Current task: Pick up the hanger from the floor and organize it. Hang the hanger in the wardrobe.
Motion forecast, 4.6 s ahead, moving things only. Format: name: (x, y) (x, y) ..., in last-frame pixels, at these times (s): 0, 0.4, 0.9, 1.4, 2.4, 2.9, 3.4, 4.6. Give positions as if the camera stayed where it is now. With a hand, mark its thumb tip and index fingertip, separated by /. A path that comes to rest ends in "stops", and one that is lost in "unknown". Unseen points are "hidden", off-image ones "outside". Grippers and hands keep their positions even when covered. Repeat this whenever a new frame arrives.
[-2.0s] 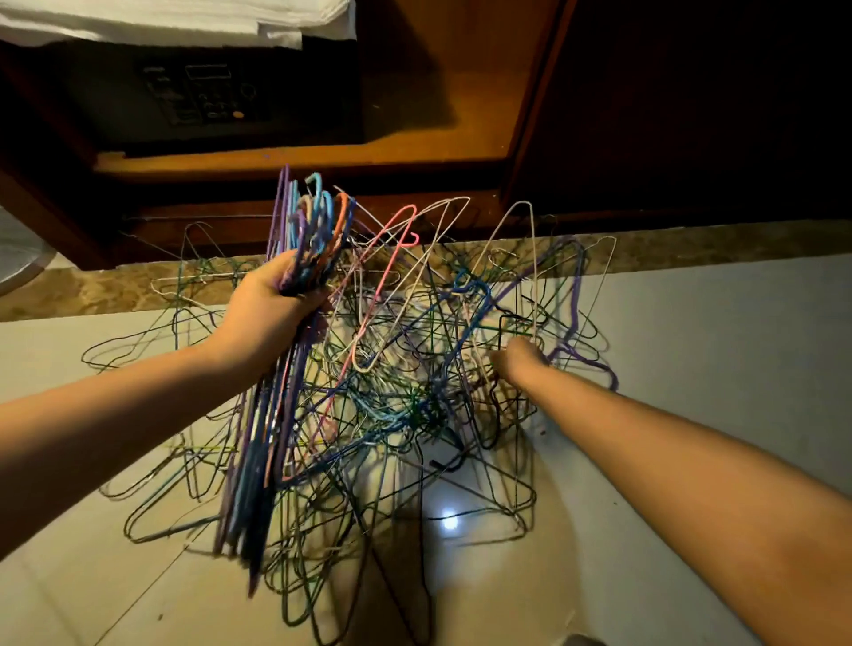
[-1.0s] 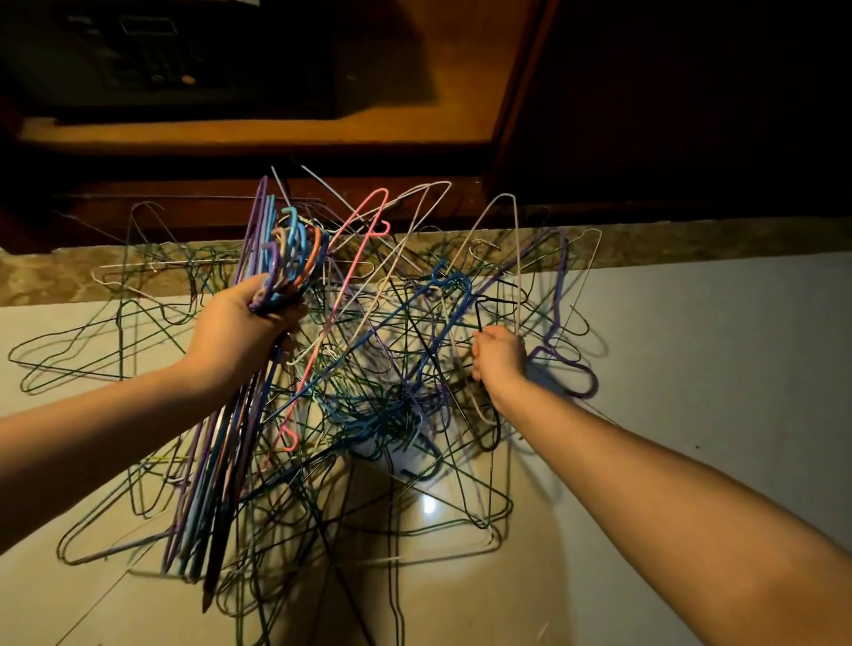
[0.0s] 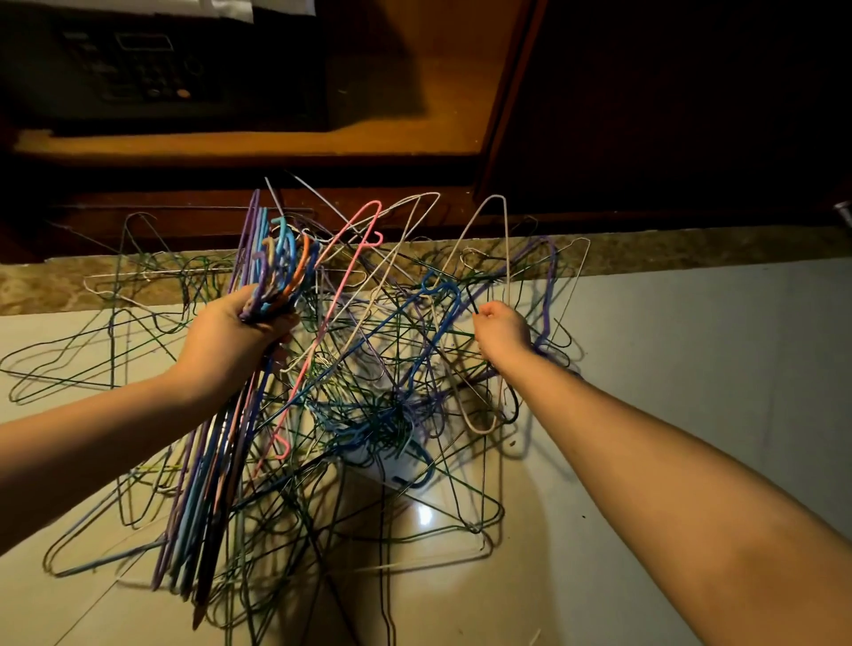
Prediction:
bunch of colorful hangers: (232, 402) (232, 404) (234, 400) (223, 326) hidden hidden hidden hidden
black hanger: (487, 326) (486, 293) (546, 298) (435, 230) hidden hidden hidden hidden
left hand: (294, 314)/(298, 311) (291, 314)/(297, 309) (288, 300)/(289, 295) (215, 161)/(213, 138) unknown
right hand: (477, 315)/(470, 315) (478, 278)/(470, 278) (540, 275)/(532, 272) (408, 190)/(396, 196) unknown

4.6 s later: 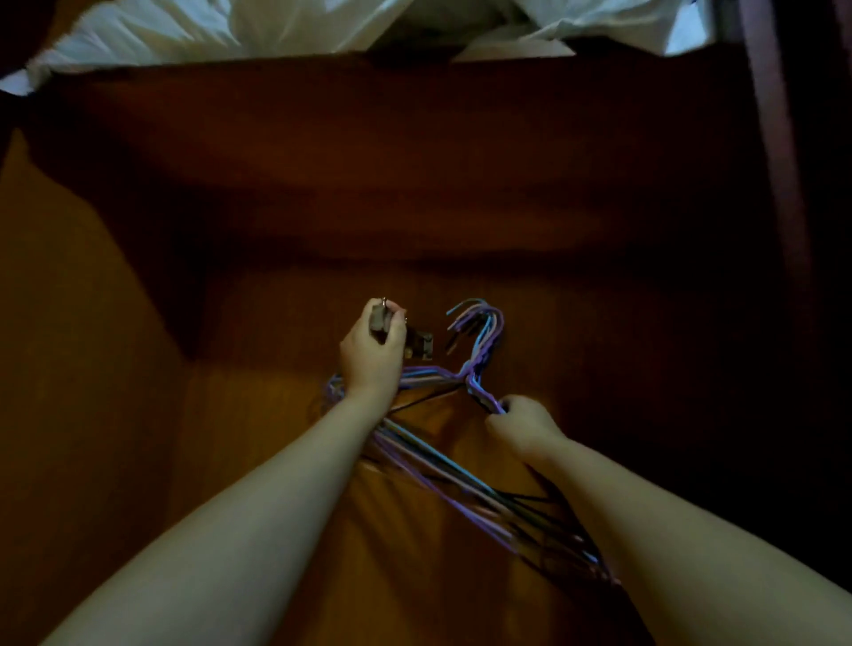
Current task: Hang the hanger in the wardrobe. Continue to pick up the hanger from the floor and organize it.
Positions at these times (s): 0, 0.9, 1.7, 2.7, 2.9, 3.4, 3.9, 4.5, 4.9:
bunch of colorful hangers: (459, 440) (411, 437) (440, 436) outside hidden hidden hidden hidden hidden
left hand: (394, 311)/(398, 317) (402, 321)/(405, 319) (399, 329)/(403, 306) unknown
right hand: (491, 420)/(489, 422) (446, 422)/(434, 386) (447, 372)/(443, 359) unknown

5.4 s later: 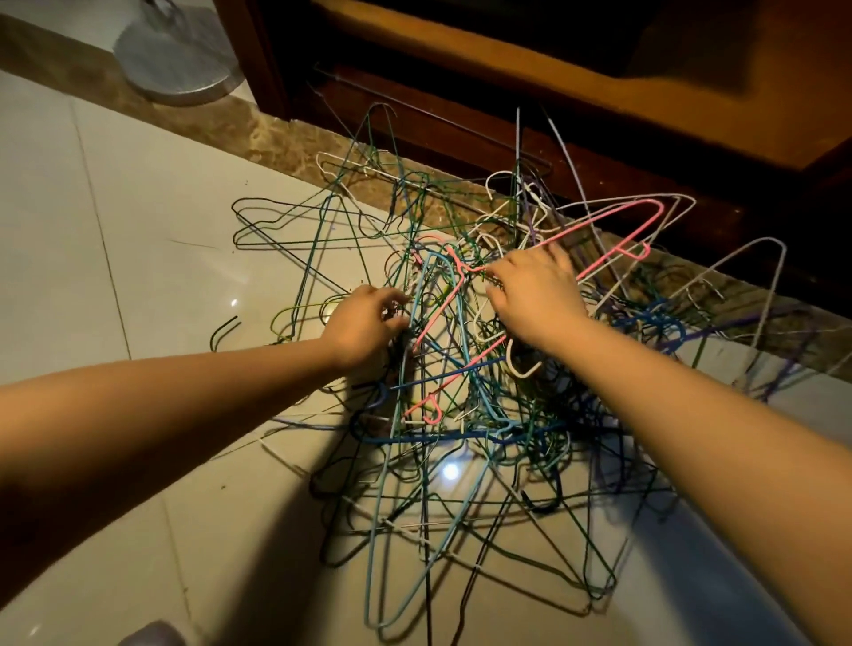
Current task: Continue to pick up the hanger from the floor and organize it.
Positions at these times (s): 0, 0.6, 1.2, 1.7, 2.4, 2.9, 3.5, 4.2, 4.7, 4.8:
white hanger: (726, 326) (726, 326) (726, 326) (726, 326) (726, 326) (707, 371) (710, 372) (708, 369) (709, 347) (709, 350)
dark blue hanger: (486, 386) (496, 385) (466, 406) (492, 400) (495, 392) (487, 398) (476, 396) (461, 421) stops
left hand: (407, 314)/(404, 296) (411, 400)/(409, 408) (386, 434)/(388, 451) (462, 389)/(454, 344) (522, 332)/(508, 321) (528, 346)/(509, 351) (510, 354)/(493, 343) (510, 355)/(492, 348) (502, 354)/(484, 346) (524, 336)/(488, 339)
right hand: (487, 279)/(486, 262) (547, 382)/(555, 329) (564, 436)/(564, 427) (563, 440)/(614, 393) (573, 429)/(626, 389) (629, 424)/(649, 399) (665, 412)/(677, 391) (605, 441)/(641, 418) (619, 429)/(661, 406) (622, 440)/(666, 410)

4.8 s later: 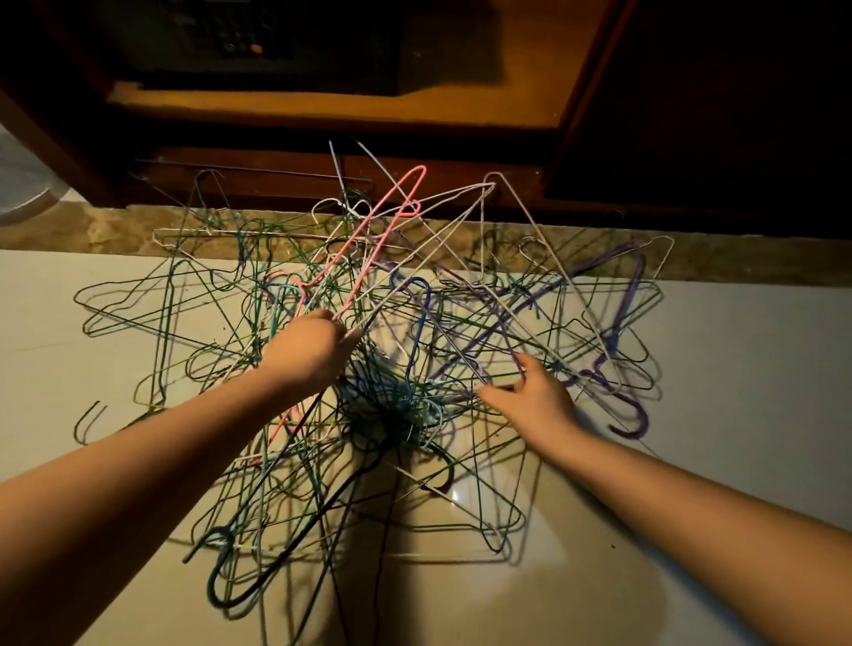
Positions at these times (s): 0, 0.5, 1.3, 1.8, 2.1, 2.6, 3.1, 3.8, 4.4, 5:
white hanger: (526, 286) (532, 292) (534, 284) (540, 283) (534, 285) (532, 287) (533, 281) (535, 278) stops
pink hanger: (333, 293) (333, 291) (352, 291) (372, 296) stops
dark blue hanger: (346, 426) (348, 428) (358, 432) (388, 426) (401, 415) (396, 388) stops
left hand: (360, 325)/(340, 339) (362, 297)/(360, 304) (387, 355)/(384, 311) (430, 338)/(416, 361) (443, 344)/(420, 363) (489, 354)/(478, 366) (466, 349)/(461, 363) (463, 357)/(460, 362) stops
right hand: (473, 385)/(514, 349) (540, 426)/(551, 374) (640, 416)/(616, 363) (662, 392)/(646, 350) (552, 328)/(547, 307) (523, 327)/(528, 339) (538, 309)/(540, 318) (495, 301)/(510, 286) (506, 302)/(508, 304) (518, 302)/(513, 298)

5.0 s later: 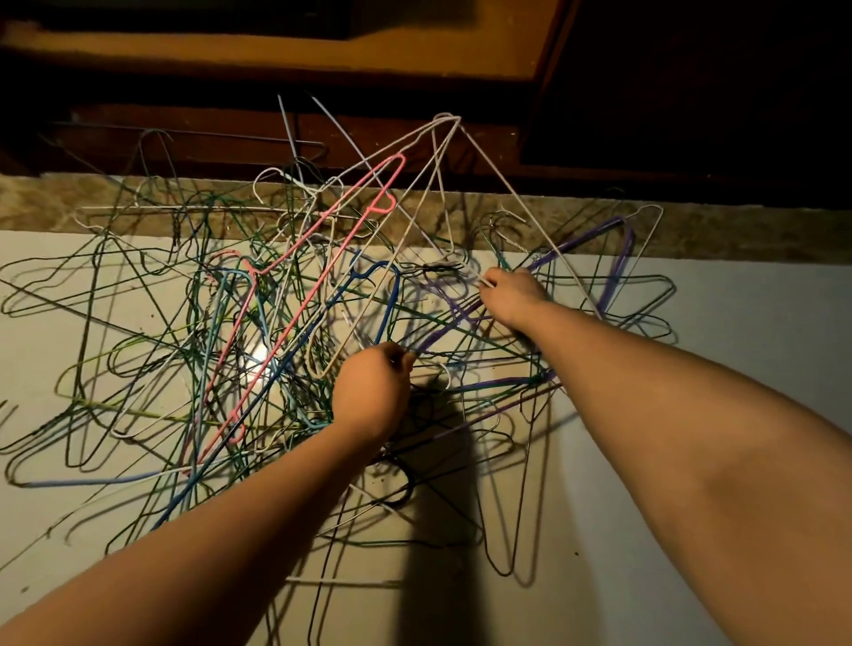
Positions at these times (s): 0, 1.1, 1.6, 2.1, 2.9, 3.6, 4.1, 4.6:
dark purple hanger: (426, 336) (411, 409) (363, 418) (267, 413) (242, 442) (266, 437) (285, 434) (250, 437)
white hanger: (506, 253) (524, 264) (524, 264) (507, 267) (503, 335) (498, 321) (522, 328) (471, 316)
left hand: (409, 343)/(409, 355) (393, 435)/(410, 449) (416, 298)/(452, 301) (260, 271)/(285, 317) (296, 330)/(304, 378) (292, 332)/(309, 351) (306, 346)/(328, 348) (259, 347)/(285, 349)
right hand: (484, 283)/(481, 278) (473, 372)/(473, 382) (443, 295)/(442, 283) (509, 321)/(517, 325) (453, 353)/(458, 350) (464, 283)/(446, 265) (460, 281)/(466, 278) (438, 254)/(439, 240)

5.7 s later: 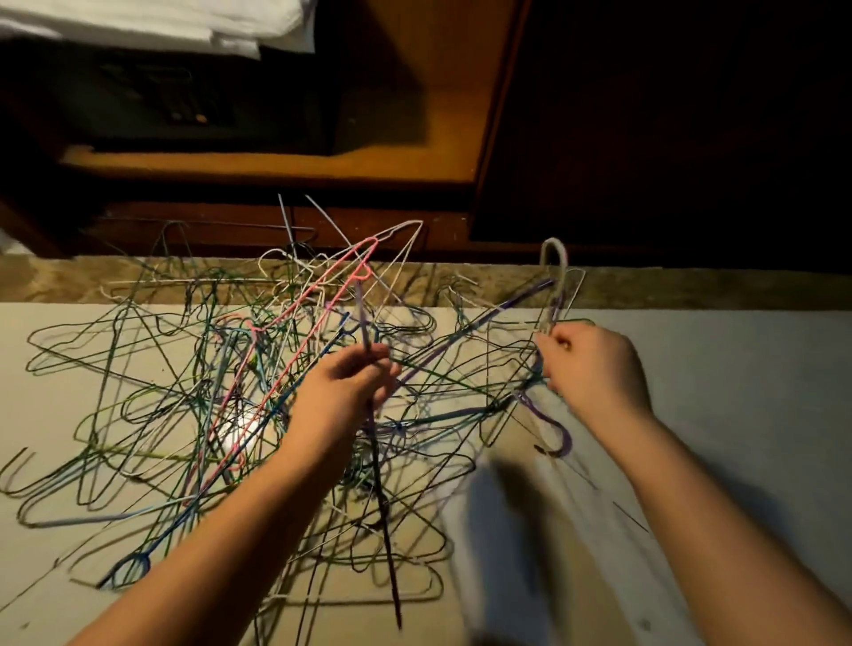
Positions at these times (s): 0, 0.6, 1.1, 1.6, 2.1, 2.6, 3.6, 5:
dark purple hanger: (375, 446) (461, 454) (380, 452) (388, 415) (396, 406) (394, 396) (396, 421) outside
white hanger: (586, 446) (475, 448) (389, 447) (395, 417) (403, 408) (401, 398) (402, 422) outside
purple hanger: (499, 360) (499, 360) (499, 360) (497, 360) (508, 348) (600, 372) (664, 394) (53, 356)
left hand: (387, 365)/(395, 349) (479, 370)/(492, 351) (449, 358)/(466, 362) (470, 407)/(456, 404) (477, 399)/(466, 387) (463, 400)/(462, 391) (426, 325)/(436, 339) (70, 252)/(94, 247)
right hand: (541, 326)/(547, 363) (485, 367)/(467, 374) (563, 439)/(573, 430) (558, 425)/(561, 431) (579, 392)/(574, 397) (721, 371)/(733, 365) (719, 256)/(710, 263) (183, 181)/(178, 178)

